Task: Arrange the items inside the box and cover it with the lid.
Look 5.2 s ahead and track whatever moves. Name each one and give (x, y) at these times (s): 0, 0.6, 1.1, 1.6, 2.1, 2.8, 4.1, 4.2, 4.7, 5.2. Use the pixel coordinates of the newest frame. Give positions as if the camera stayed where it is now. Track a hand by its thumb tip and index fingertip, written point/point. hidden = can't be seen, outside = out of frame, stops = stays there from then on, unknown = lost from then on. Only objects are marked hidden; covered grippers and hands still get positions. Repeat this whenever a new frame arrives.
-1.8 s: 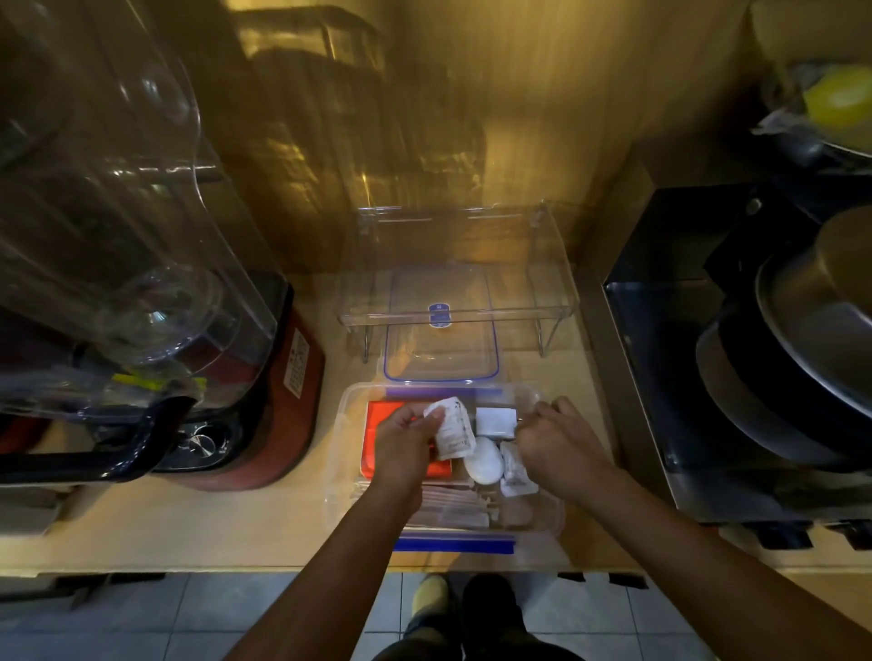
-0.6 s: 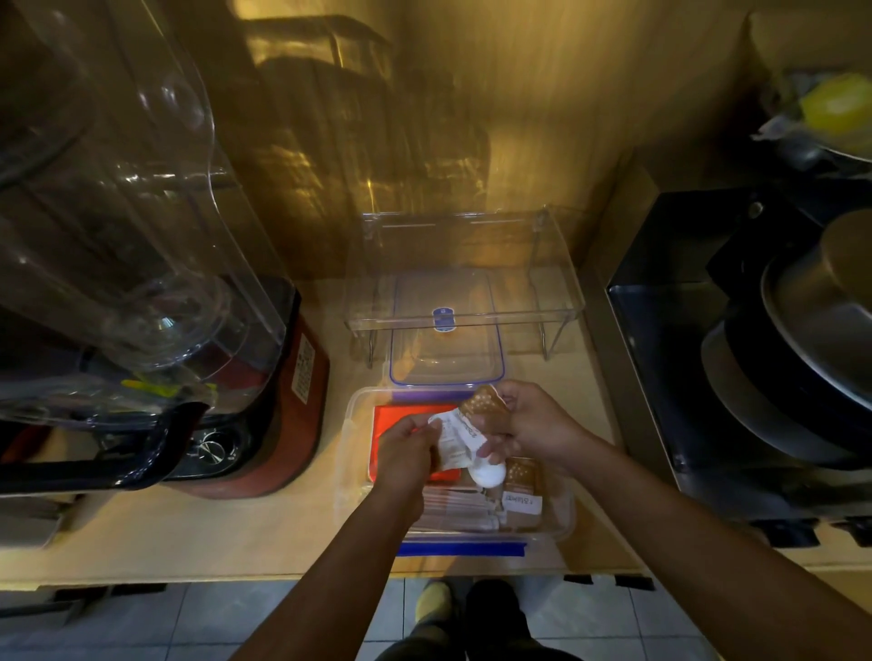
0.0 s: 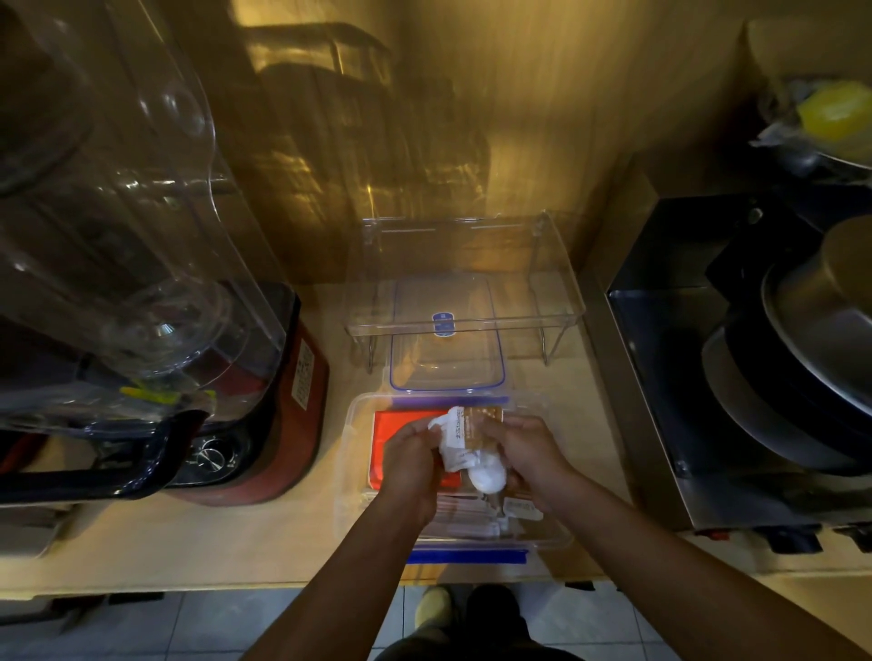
white and brown sachet: (451, 443) (449, 424) (445, 417) (463, 421) (445, 410) (434, 418) (483, 447) (495, 459) (528, 515) (524, 516)
brown sachet with white top: (473, 428) (476, 431) (465, 436) (472, 420) (449, 415) (435, 422) (483, 447) (495, 460) (528, 515) (524, 516)
brown sachet with white top: (522, 499) (522, 499) (522, 499) (522, 499) (522, 499) (515, 504) (484, 445) (496, 457) (528, 513) (524, 516)
left hand: (439, 433)/(451, 423) (444, 427)/(452, 429) (440, 418)/(448, 422) (442, 415)/(465, 407) (430, 405)/(435, 399) (428, 406)/(431, 400) (471, 424)/(477, 425) (487, 436)/(492, 438) (507, 484)/(516, 483) (500, 493)/(507, 487)
right hand: (475, 416)/(470, 430) (473, 438)/(483, 440) (472, 440)/(480, 439) (470, 423)/(476, 425) (501, 412)/(503, 417) (506, 472)/(501, 459) (482, 438)/(476, 423) (492, 447)/(492, 437) (515, 462)/(499, 451) (524, 485)/(511, 470)

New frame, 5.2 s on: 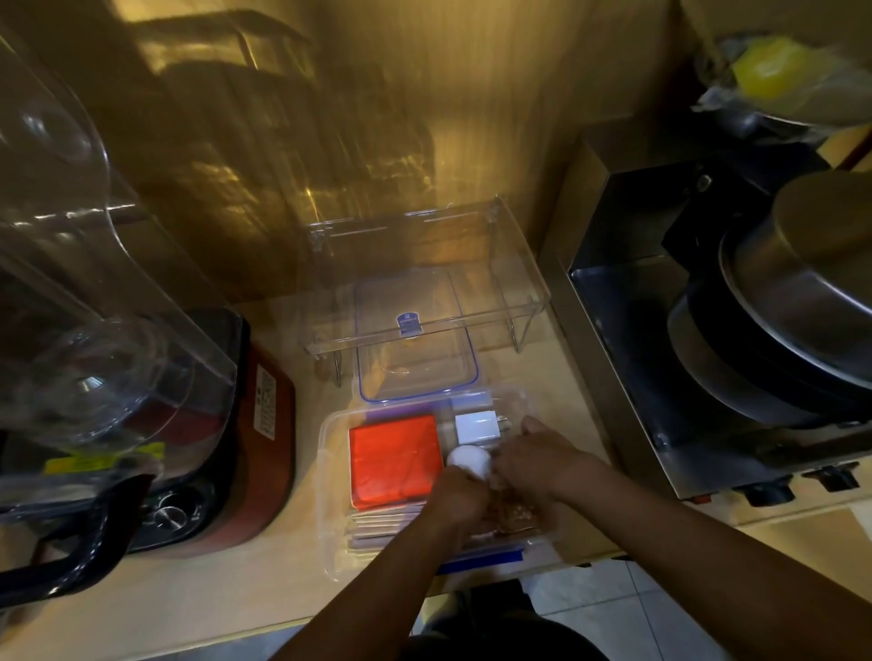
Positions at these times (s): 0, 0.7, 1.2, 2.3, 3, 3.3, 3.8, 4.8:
brown sachet with white top: (515, 512) (500, 485) stops
clear lid with blue rim: hidden hidden hidden (413, 328) (443, 357) (472, 401) (450, 439) (439, 427)
left hand: (488, 492)/(495, 485) (451, 488)/(467, 438) (467, 500)/(459, 466) (384, 385)/(359, 385) (376, 369)/(382, 367) (356, 367)/(378, 365) (346, 460)/(336, 458) (346, 428)/(349, 407)
right hand: (511, 480)/(497, 466) (472, 438)/(469, 432) (467, 464)/(478, 414) (459, 360)/(473, 359) (510, 336)/(502, 329) (566, 360)/(552, 341) (533, 409)/(526, 367) (517, 389)/(531, 356)

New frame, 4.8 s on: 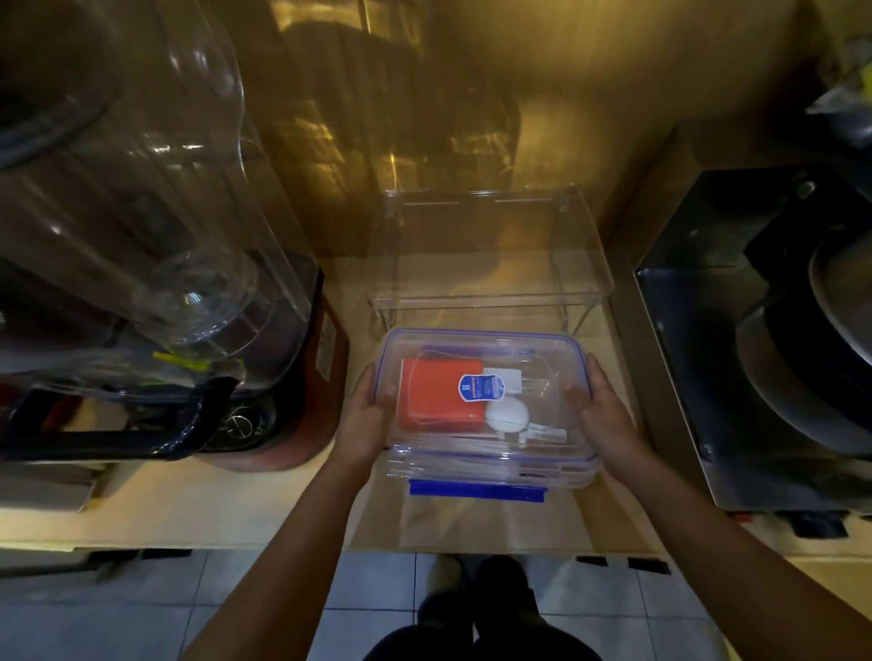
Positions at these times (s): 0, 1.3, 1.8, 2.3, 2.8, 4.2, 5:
clear lid with blue rim: (482, 397) (483, 409) (483, 409) (482, 408) (481, 406) (479, 403) (501, 243)
clear plastic box with blue latches: (481, 425) (481, 425) (481, 425) (481, 425) (481, 425) (476, 405) (498, 249)
left hand: (396, 381)/(402, 362) (492, 422)/(476, 364) (492, 419)/(476, 364) (494, 505)/(504, 455) (477, 498)/(518, 447) (403, 381)/(400, 378) (352, 211)/(348, 210)
right hand: (564, 374)/(583, 346) (534, 340)/(551, 341) (488, 343)/(507, 327) (473, 347)/(489, 328) (457, 345)/(472, 334) (554, 364)/(559, 378) (624, 213)/(610, 217)

